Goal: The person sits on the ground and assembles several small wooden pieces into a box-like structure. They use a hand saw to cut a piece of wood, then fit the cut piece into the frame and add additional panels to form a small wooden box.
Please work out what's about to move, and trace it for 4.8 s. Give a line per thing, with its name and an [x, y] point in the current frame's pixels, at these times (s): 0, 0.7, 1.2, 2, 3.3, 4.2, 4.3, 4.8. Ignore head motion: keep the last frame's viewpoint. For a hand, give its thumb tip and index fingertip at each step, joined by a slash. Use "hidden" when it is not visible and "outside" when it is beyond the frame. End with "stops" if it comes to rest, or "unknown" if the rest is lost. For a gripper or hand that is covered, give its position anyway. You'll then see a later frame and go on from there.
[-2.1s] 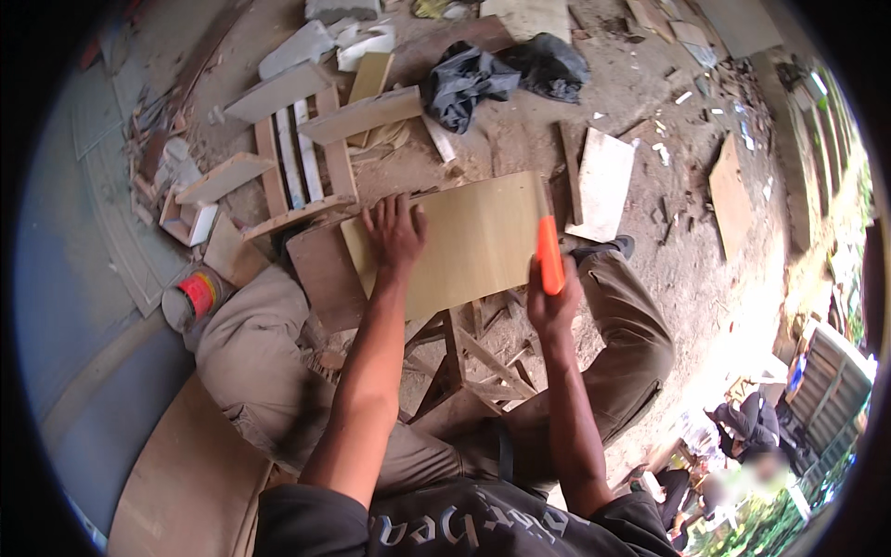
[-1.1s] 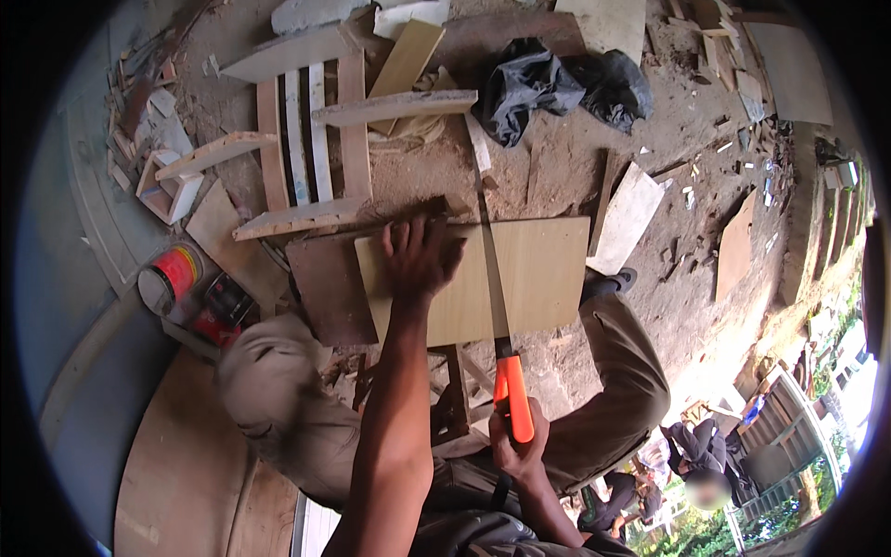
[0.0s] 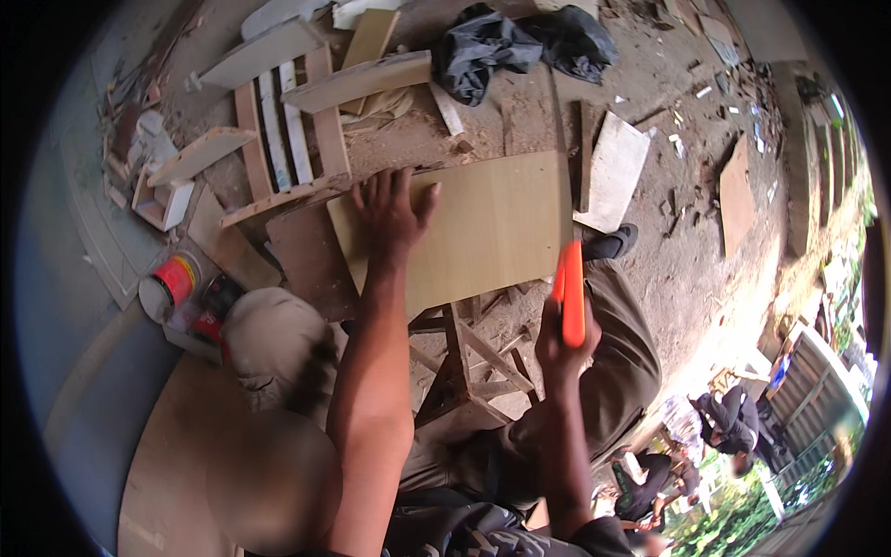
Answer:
hand saw with orange handle: [569, 223] [584, 212] [623, 284] [579, 428] [653, 420] [643, 382] [646, 374] [604, 358]
large yellow wooden board: [457, 231] [459, 224] [473, 276] [333, 268] [397, 381] [510, 347] [521, 346] [477, 317]
left hand: [435, 186]/[410, 170] [427, 183]/[403, 168] [414, 157]/[409, 151] [219, 225]/[257, 241] [266, 269]/[301, 244] [359, 336]/[380, 274] [384, 351]/[397, 287] [397, 320]/[386, 273]
right hand: [553, 297]/[562, 289] [557, 248]/[563, 243] [593, 318]/[601, 296] [568, 452]/[564, 416] [565, 439]/[599, 428] [605, 396]/[609, 383] [610, 385]/[612, 374] [597, 362]/[583, 357]

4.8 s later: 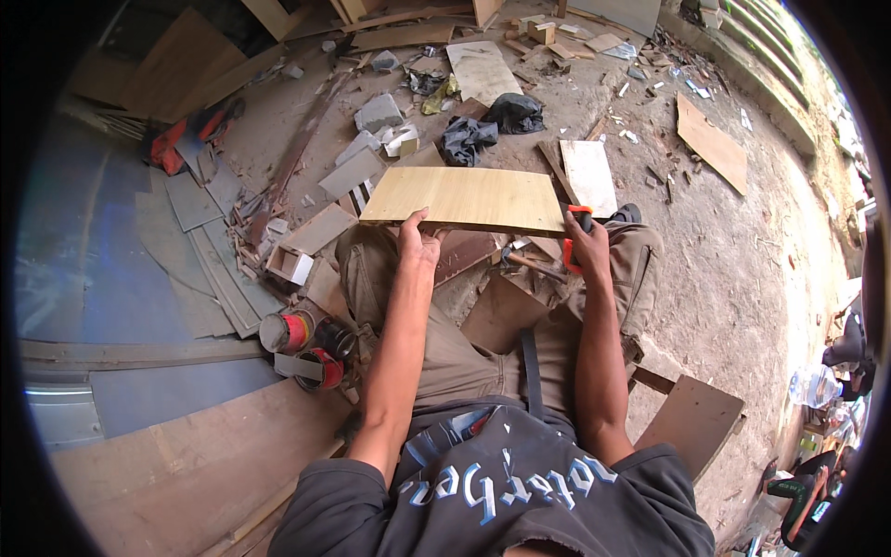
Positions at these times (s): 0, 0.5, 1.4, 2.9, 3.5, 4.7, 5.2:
hand saw with orange handle: [576, 214] [575, 216] [559, 205] [548, 196] [562, 202] [552, 227] [533, 191]
large yellow wooden board: [465, 199] [466, 208] [463, 207] [469, 221] stops
left hand: [426, 209]/[422, 204] [423, 211]/[422, 203] [435, 251]/[436, 242] [437, 267]/[417, 270] [447, 273]/[428, 277] [438, 273]/[418, 268] [459, 206]/[445, 198]
right hand: [569, 214]/[569, 229] [565, 211]/[565, 229] [543, 219]/[550, 222] [550, 223]/[553, 214] [560, 226]/[565, 221] [537, 226]/[539, 233] [533, 220]/[540, 227]

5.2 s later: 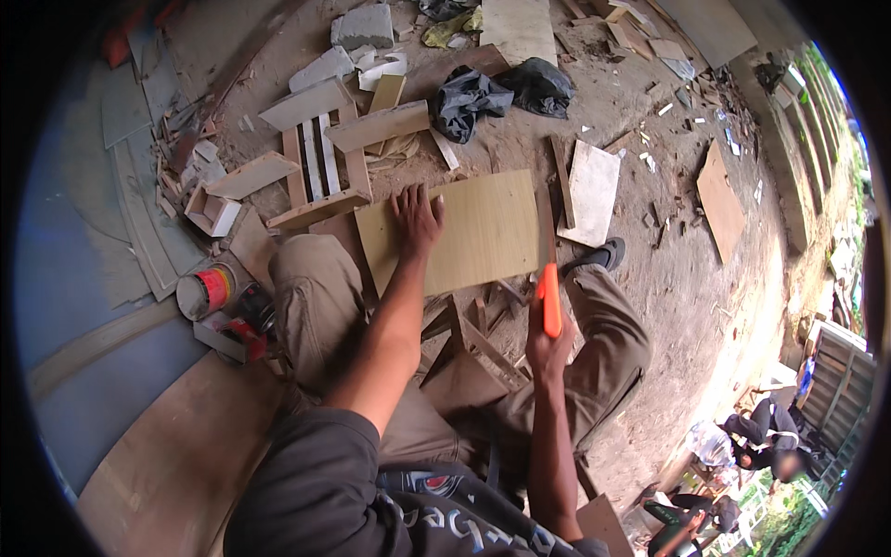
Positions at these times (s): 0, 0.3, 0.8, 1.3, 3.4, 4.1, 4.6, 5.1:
hand saw with orange handle: [548, 258] [487, 259] [510, 244] [587, 195] [583, 210] stops
reddish-brown wood strip: [547, 217] [547, 217] [547, 217] [547, 217] [487, 199] [475, 199] stops
right hand: [534, 302]/[537, 304] [492, 322]/[500, 335] [505, 299]/[513, 301] [556, 232]/[573, 238] [557, 192]/[547, 203] [530, 193]/[538, 187] [529, 190]/[539, 188] [513, 191]/[538, 184]

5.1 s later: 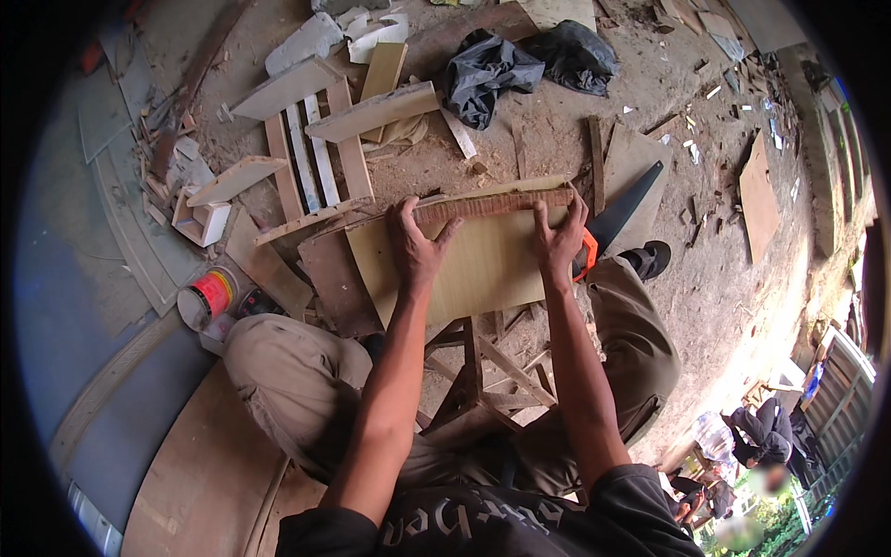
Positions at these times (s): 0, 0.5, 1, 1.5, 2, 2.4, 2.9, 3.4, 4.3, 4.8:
large yellow wooden board: [466, 259] [474, 245] [474, 244] [462, 248] [451, 261] [456, 261] [470, 252] [471, 232] stops
reddish-brown wood strip: [491, 205] [576, 170] [573, 185] stops
narrow yellow wooden plank: [381, 81] [381, 81] [381, 81] [381, 81] [382, 88] [379, 94] [418, 2] [476, 237] [448, 263] [468, 248]
left hand: [461, 220]/[416, 198] [457, 213]/[419, 186] [450, 211]/[423, 193] [412, 200]/[399, 194] [422, 212]/[415, 206] [422, 212]/[414, 203] [426, 204]/[415, 198] [418, 221]/[393, 190] [416, 263]/[393, 231] [417, 289]/[396, 248]
right hand: [541, 201]/[572, 190] [610, 196]/[629, 207] [566, 234]/[568, 239] [554, 158]/[557, 154] [402, 58]/[414, 51] [392, 54]/[404, 55] outside [491, 302]/[489, 300] [481, 310]/[500, 278] [461, 302]/[497, 279]

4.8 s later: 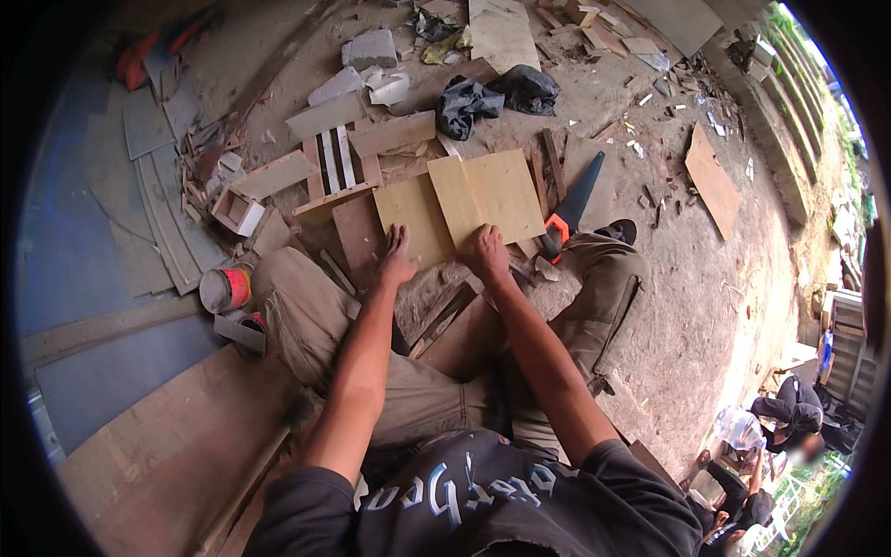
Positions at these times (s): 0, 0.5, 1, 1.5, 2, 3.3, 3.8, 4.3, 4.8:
hand saw with orange handle: [575, 203] [575, 203] [575, 203] [575, 203] [574, 208] [483, 175] [556, 194] [548, 187] [575, 230]
large yellow wooden board: [461, 210] [461, 210] [461, 210] [461, 210] [461, 210] [461, 210] [461, 210] [463, 194] [555, 178]
narrow yellow wooden plank: [458, 206] [451, 208] [572, 208] [458, 183] [432, 207] [385, 231] [395, 245] [395, 224] [413, 155]
left hand: [420, 257]/[403, 224] [437, 255]/[428, 225] [433, 236]/[418, 211] [450, 178]/[453, 184] [430, 196]/[423, 216] [379, 225]/[376, 240] [385, 241]/[381, 247] [382, 214]/[377, 224] [400, 144]/[402, 146]
right hand: [457, 258]/[483, 234] [447, 259]/[478, 235] [542, 213]/[561, 232] [466, 232]/[486, 208] [544, 244]/[539, 252] [487, 226]/[496, 226] [542, 209]/[552, 215] [533, 211]/[537, 220] [558, 217]/[569, 224]

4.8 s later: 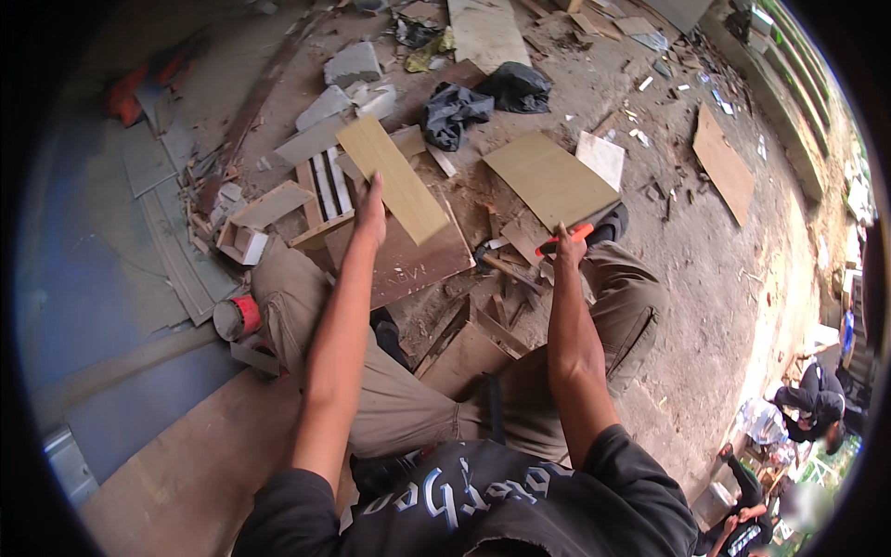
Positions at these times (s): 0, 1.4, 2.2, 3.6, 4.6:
hand saw with orange handle: [578, 234] [491, 231] stops
large yellow wooden board: [551, 181] [526, 191] stops
narrow yellow wooden plank: [393, 180] [395, 277] [426, 241] [484, 200] [496, 216]
slatted wooden frame with panels: [329, 185] [329, 185] [328, 188] [346, 189] [346, 228]
left hand: [376, 171]/[383, 170] [372, 278]/[384, 274] [305, 229]/[312, 244] [365, 261]/[351, 243] [360, 286]/[367, 283]
right hand: [558, 222]/[571, 227] [469, 212]/[482, 221] [423, 227]/[438, 238] [505, 172]/[494, 160] [512, 202]/[495, 200]

